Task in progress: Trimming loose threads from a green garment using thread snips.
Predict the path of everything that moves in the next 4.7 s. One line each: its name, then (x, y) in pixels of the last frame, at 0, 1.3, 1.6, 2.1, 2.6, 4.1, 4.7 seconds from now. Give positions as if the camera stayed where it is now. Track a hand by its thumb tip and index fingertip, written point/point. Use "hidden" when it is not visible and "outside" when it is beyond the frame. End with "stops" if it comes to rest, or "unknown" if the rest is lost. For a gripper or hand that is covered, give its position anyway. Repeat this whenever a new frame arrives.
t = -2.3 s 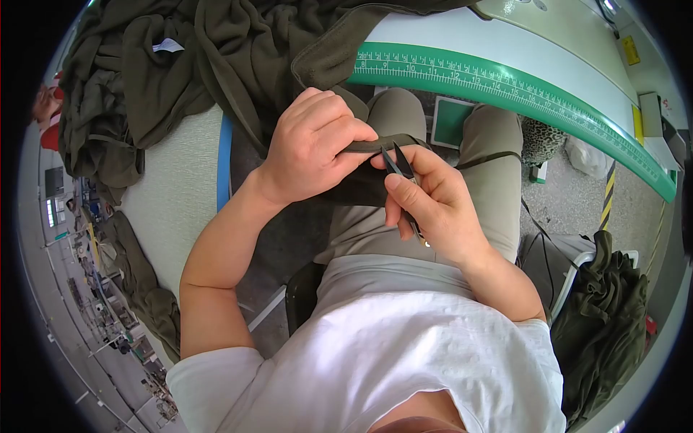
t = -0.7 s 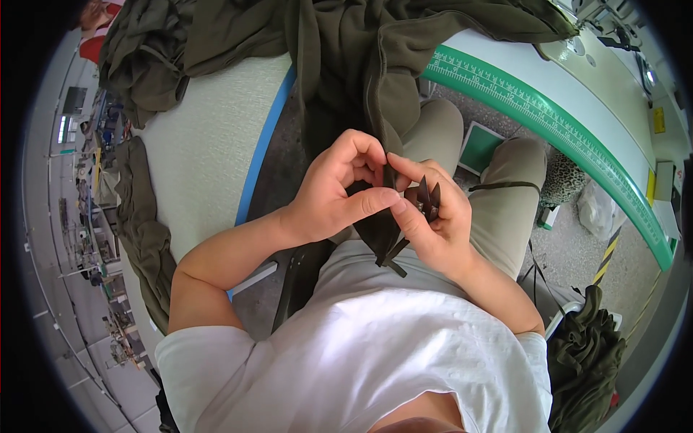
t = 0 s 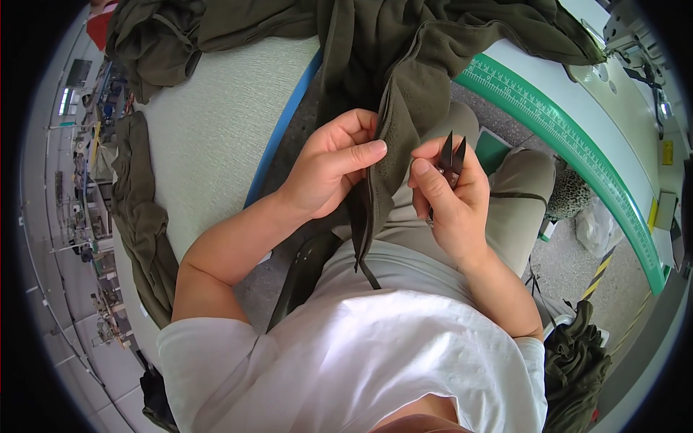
black thread snips: (449, 171) (435, 171) (438, 168) (437, 165) (437, 164) (431, 161) (428, 162)
left hand: (382, 142)/(388, 130) (395, 164)/(393, 170) (397, 159)/(395, 166) (398, 158)/(394, 168) (394, 154)/(396, 166) (388, 146)/(394, 153) (387, 148)/(390, 158)
right hand: (420, 163)/(417, 155) (401, 171)/(410, 169) (404, 169)/(412, 172) (413, 164)/(416, 167) (413, 165)/(413, 165) (402, 153)/(404, 150) (404, 154)/(403, 157)

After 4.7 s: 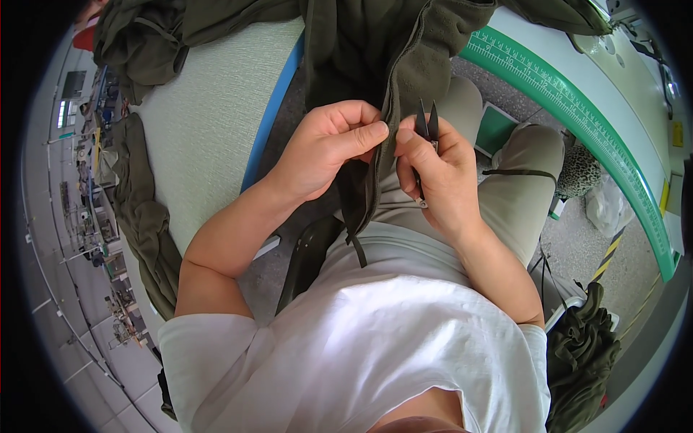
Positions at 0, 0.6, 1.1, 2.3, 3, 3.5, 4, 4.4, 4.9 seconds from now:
black thread snips: (427, 139) (428, 137) (429, 136) (417, 159) stops

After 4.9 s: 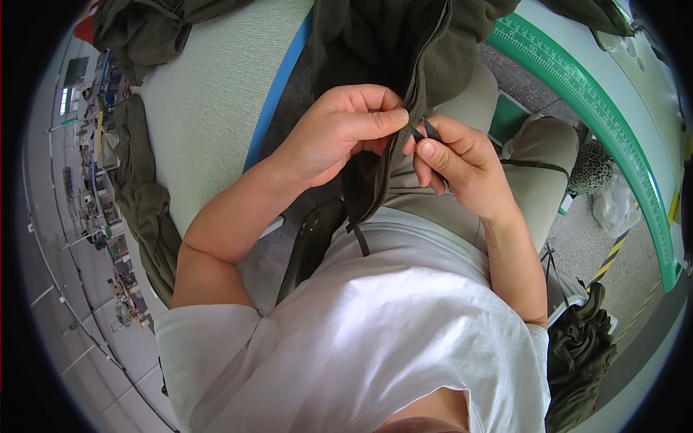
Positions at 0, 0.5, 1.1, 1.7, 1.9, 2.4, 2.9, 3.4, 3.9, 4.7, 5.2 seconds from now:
olive green zippered garment: (388, 49) (389, 49) (393, 48) (395, 55) (395, 57) (395, 57) (401, 47) (446, 0) outside outside outside
black thread snips: (431, 141) (429, 140) (466, 137) (457, 141) (455, 137) (455, 135) (473, 145) (551, 160) (544, 150) (511, 156) (520, 160)
left hand: (402, 113)/(405, 125) (403, 110)/(410, 122) (410, 116)/(415, 129) (415, 138)/(409, 138) (415, 145)/(406, 142) (414, 139)/(410, 139) (421, 138)/(438, 126) (493, 126)/(531, 117) (475, 134)/(492, 125) (458, 124)/(470, 116) (460, 126)/(473, 117)
right hand: (419, 142)/(407, 151) (416, 143)/(409, 156) (425, 138)/(436, 136) (426, 144)/(434, 145) (424, 142)/(430, 142) (427, 138)/(431, 136) (433, 141)/(443, 123) (522, 154)/(528, 138) (513, 147)/(521, 134) (493, 151)/(500, 133) (493, 151)/(507, 139)

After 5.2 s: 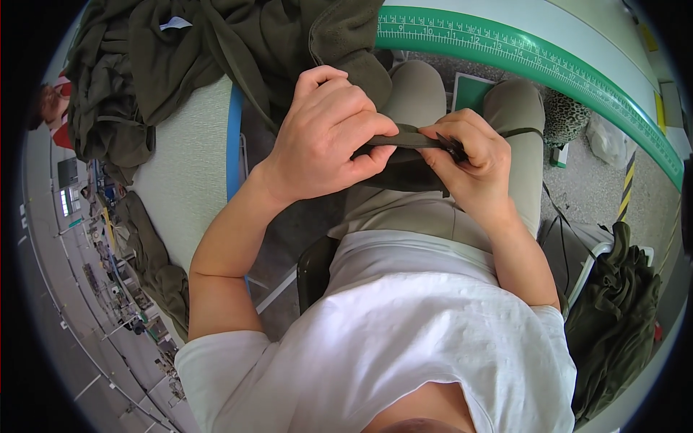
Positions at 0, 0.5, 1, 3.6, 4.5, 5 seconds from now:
olive green zippered garment: (295, 49) (293, 50) (289, 54) hidden (286, 60) (287, 62)
black thread snips: (454, 148) (460, 145) (453, 145) hidden (412, 151) (407, 148)

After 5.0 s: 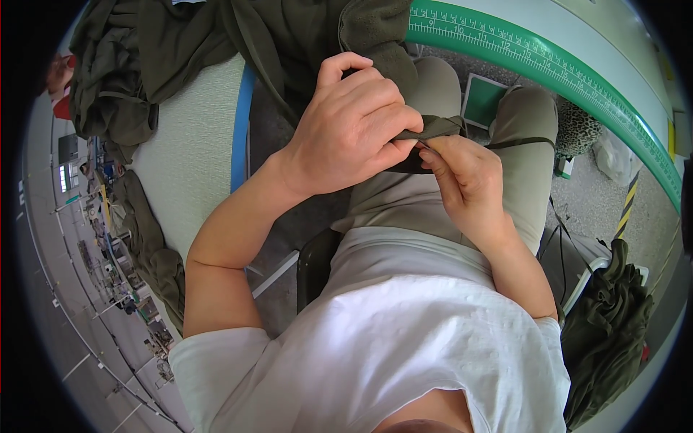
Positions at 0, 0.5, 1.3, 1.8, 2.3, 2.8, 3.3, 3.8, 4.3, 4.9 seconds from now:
olive green zippered garment: (309, 43) (309, 46) (304, 49) (301, 52) (300, 51) (297, 50) (299, 56) (298, 58) (298, 60) (331, 75)
black thread snips: (426, 147) (425, 148) (436, 151) (433, 152) (395, 242) (485, 129) (467, 128) (448, 128) (470, 115) (479, 172)
left hand: (403, 136)/(402, 130) (406, 135)/(405, 130) (411, 137)/(401, 122) (402, 133)/(406, 126) (402, 123)/(399, 117) (396, 125)/(396, 115) (393, 125)/(393, 113) unknown
right hand: (430, 154)/(426, 144) (432, 153)/(428, 144) (426, 144)/(410, 153) (419, 155)/(415, 153) (393, 233)/(387, 228) (456, 120)/(460, 102) (474, 105)/(485, 100) (439, 135)/(457, 123) (447, 120)/(458, 113) (436, 176)/(446, 164)

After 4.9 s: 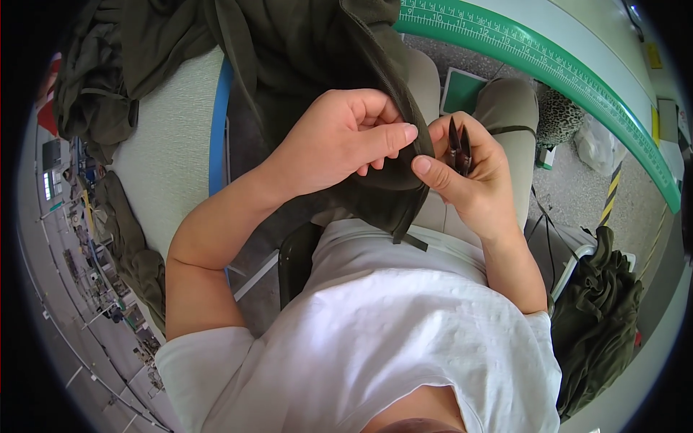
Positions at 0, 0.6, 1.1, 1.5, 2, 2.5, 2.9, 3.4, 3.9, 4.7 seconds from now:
olive green zippered garment: (309, 60) (316, 65) (315, 62) (312, 65) (315, 62) (315, 57) (314, 60) (313, 63) (288, 33) (422, 9)
black thread snips: (460, 154) (460, 134) (463, 116) (460, 127) (463, 117) (464, 116) (466, 117) (466, 116) (460, 123) (558, 71)
left hand: (416, 131)/(403, 141) (406, 134)/(402, 133) (407, 123)/(404, 128) (410, 127)/(403, 126) (405, 120)/(400, 124) (409, 119)/(403, 125) (408, 120)/(402, 124) (407, 119)/(402, 123) (414, 62)/(414, 46) outside
right hand: (416, 159)/(426, 146) (420, 140)/(430, 138) (434, 117)/(437, 122) (416, 139)/(424, 134) (430, 122)/(432, 123) (431, 123)/(433, 121) (433, 120)/(437, 122) (430, 122)/(434, 122) (430, 124)/(431, 125) (524, 57)/(525, 58)

